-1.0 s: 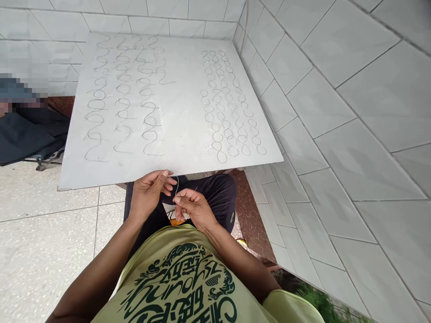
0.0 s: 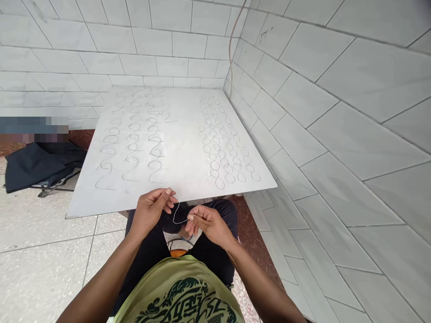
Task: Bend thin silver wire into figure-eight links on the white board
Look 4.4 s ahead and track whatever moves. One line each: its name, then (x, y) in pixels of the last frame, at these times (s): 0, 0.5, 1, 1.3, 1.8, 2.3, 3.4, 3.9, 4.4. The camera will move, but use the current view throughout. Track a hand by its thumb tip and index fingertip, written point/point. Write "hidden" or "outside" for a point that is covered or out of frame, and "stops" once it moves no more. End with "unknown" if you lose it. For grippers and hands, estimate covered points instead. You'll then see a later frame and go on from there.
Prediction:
thin silver wire piece: (176, 214) (180, 148) (168, 130) (169, 130) (172, 125) stops
thin silver wire piece: hidden hidden hidden hidden hidden (201, 136) (171, 189) (170, 204) (174, 210)
left hand: (171, 190)/(176, 194) (157, 200)/(159, 197) (158, 210)/(160, 208) (160, 212)/(162, 209) (165, 223)/(167, 220) (170, 230)/(173, 228) (165, 184)/(169, 179) (170, 196)/(173, 200) (177, 204)/(177, 209)
right hand: (189, 214)/(189, 220) (187, 152)/(190, 157) (176, 126)/(175, 127) (174, 128)/(174, 128) (199, 120)/(195, 120) (201, 133)/(204, 133) (178, 177)/(174, 185) (179, 189)/(175, 194) (180, 192)/(181, 201)

